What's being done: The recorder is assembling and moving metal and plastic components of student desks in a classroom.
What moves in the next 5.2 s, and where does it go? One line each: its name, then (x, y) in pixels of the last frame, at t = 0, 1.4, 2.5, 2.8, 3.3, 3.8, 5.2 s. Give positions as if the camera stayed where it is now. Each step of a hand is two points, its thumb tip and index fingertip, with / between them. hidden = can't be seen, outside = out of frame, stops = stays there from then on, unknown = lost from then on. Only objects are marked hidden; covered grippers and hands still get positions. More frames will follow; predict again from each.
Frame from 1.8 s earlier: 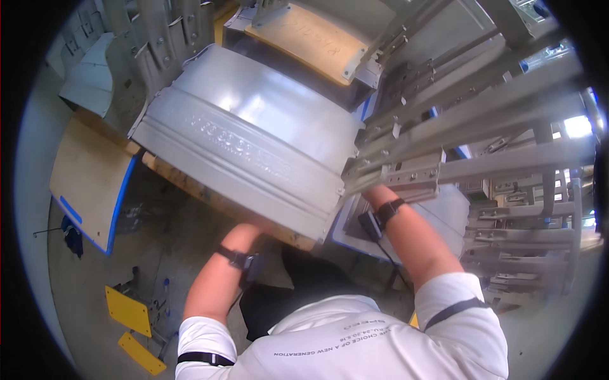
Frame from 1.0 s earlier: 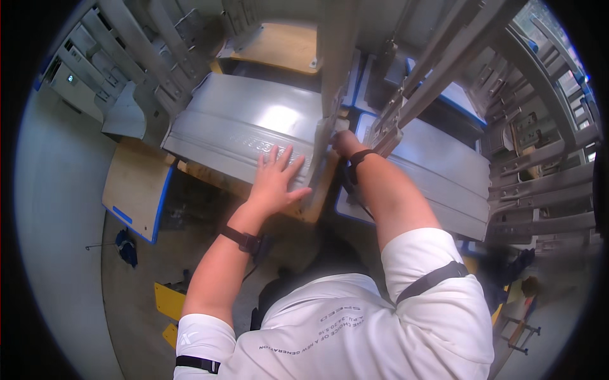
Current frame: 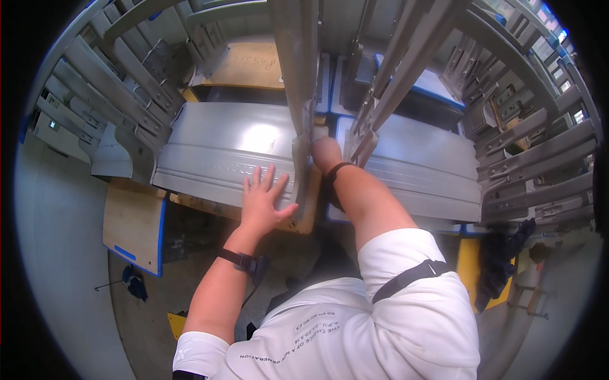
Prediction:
left hand: (292, 206)/(286, 175) (285, 223)/(265, 180) (276, 242)/(249, 204) stops
right hand: (317, 150)/(317, 151) (311, 170)/(312, 168) (309, 192)/(308, 192) (304, 187)/(306, 188) (303, 191)/(306, 189) (305, 189)/(302, 194) (309, 188)/(308, 184)

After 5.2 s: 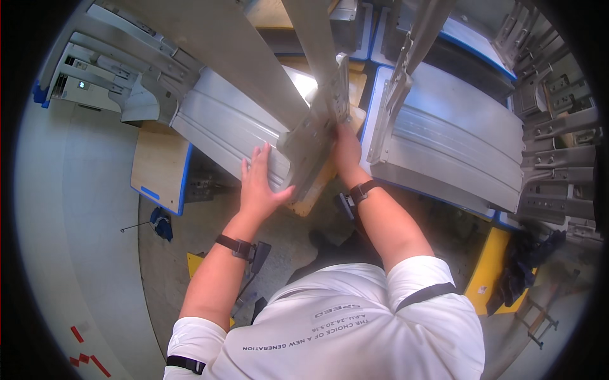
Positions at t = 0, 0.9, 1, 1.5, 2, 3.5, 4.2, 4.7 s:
right hand: (337, 135)/(336, 132) (330, 140)/(333, 140) stops

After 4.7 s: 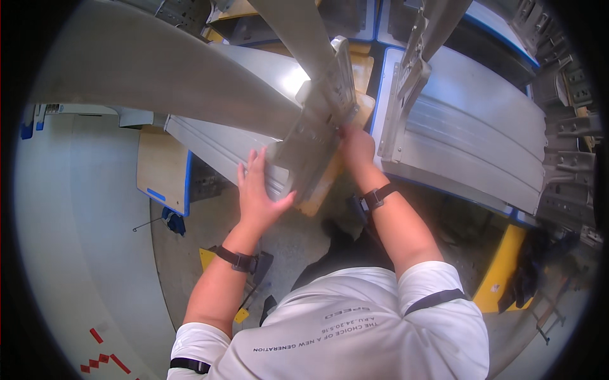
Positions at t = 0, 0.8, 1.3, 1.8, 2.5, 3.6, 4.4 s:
small pale strip of scrap: hidden hidden hidden hidden (340, 131) (348, 172) (271, 261)
left hand: (288, 194)/(264, 152) (289, 193)/(264, 151) (288, 193)/(265, 151) (289, 193)/(266, 151) (289, 193)/(265, 151) (291, 197)/(266, 157) (206, 280)/(204, 267)
right hand: (340, 133)/(341, 133) (343, 135)/(345, 133) (351, 141)/(350, 137) (348, 121)/(343, 128) (347, 134)/(351, 137) (361, 182)/(359, 184) (313, 250)/(312, 235)

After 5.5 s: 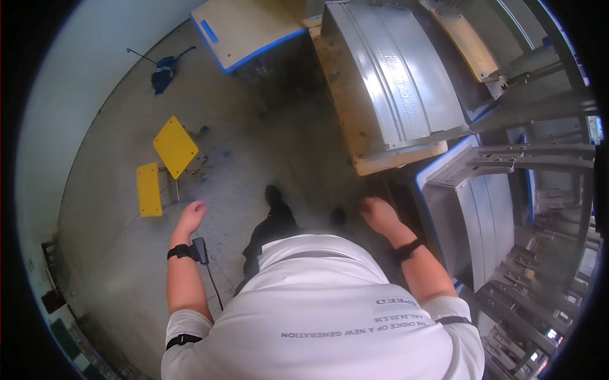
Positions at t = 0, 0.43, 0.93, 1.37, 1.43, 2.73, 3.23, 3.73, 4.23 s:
left hand: (204, 210)/(203, 204) (170, 211)/(173, 209) (173, 218)/(176, 219) (172, 198)/(178, 194) (171, 200)/(177, 195) (177, 196)/(180, 196) (173, 199)/(177, 198) (171, 239)/(175, 237) (166, 244)/(171, 244)
right hand: (365, 213)/(366, 205) (348, 147)/(366, 135) (320, 161)/(326, 157) (360, 208)/(359, 206) (370, 220)/(368, 218) (422, 213)/(426, 212) (370, 165)/(369, 164) (394, 27)/(400, 27) (392, 15)/(395, 16)

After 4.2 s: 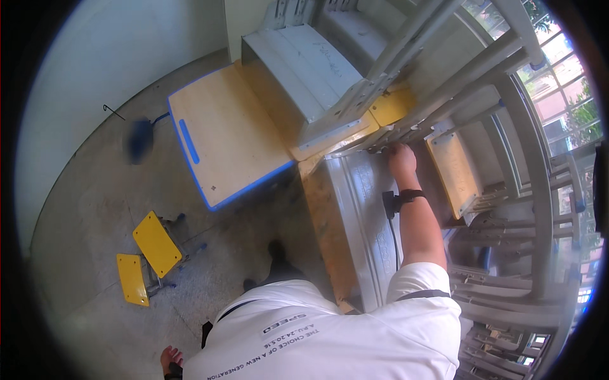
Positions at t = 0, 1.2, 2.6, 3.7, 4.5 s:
small white paper wad: hidden (387, 122) (209, 115) stops
left hand: (167, 347)/(168, 344) (172, 343)/(173, 338) (138, 317)/(140, 316) (144, 312)/(146, 308) (166, 190)/(162, 170)
right hand: (389, 150)/(392, 148) (388, 113)/(388, 109) (442, 315)/(445, 310) (490, 288)/(506, 286) (490, 286)/(494, 285)

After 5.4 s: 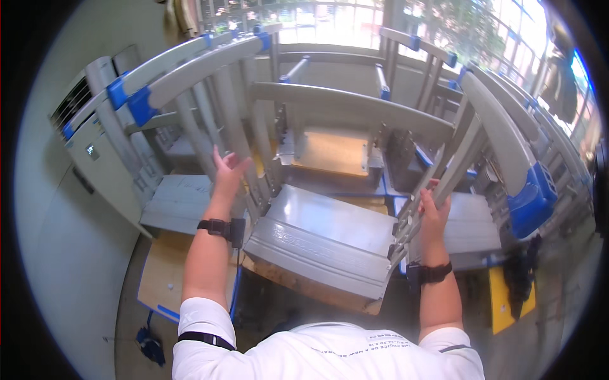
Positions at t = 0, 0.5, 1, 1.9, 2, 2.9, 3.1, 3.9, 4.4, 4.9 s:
gray metal student desk with wooden top: (325, 236) (329, 233) (329, 234) (329, 239) (331, 247) outside outside outside outside outside
left hand: (248, 160)/(215, 148) (257, 162)/(250, 148) (258, 164)/(258, 155) (255, 163)/(249, 168) (251, 168)/(248, 167) (398, 353)/(411, 313) outside/(469, 368) outside unknown
right hand: (425, 190)/(432, 181) (418, 210)/(421, 206) (419, 207)/(426, 198) (430, 215)/(437, 205) (437, 226)/(445, 215) unknown

